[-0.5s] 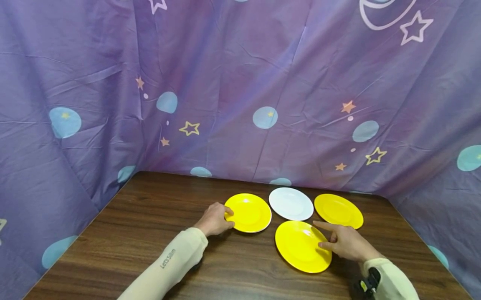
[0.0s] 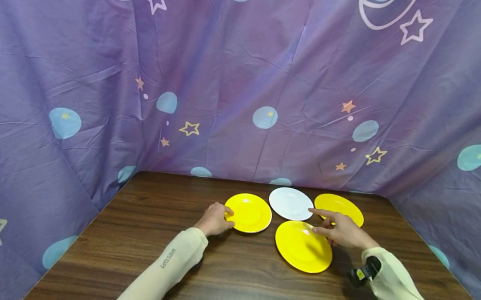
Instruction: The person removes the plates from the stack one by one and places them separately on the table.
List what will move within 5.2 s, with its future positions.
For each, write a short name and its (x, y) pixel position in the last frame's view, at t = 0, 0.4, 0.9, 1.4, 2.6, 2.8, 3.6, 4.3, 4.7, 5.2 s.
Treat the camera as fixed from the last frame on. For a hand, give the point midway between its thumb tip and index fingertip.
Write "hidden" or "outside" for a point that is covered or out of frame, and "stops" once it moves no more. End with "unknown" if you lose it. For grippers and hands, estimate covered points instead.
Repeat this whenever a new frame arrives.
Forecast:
small yellow plate: (248, 212) (248, 212) (248, 212) (248, 213) (241, 212) (238, 212) (227, 208) (198, 192) (187, 193) (183, 195)
left hand: (241, 218) (241, 217) (241, 218) (241, 217) (232, 213) (229, 211) (217, 207) (192, 198) (182, 200) (177, 201)
right hand: (314, 217) (308, 211) (293, 205) (286, 205) (275, 209) stops

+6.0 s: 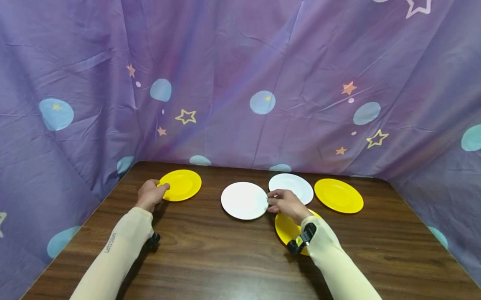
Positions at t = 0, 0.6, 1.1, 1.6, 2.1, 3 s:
left hand: (172, 184) (183, 171) (206, 175) (226, 186) (230, 193) (231, 197)

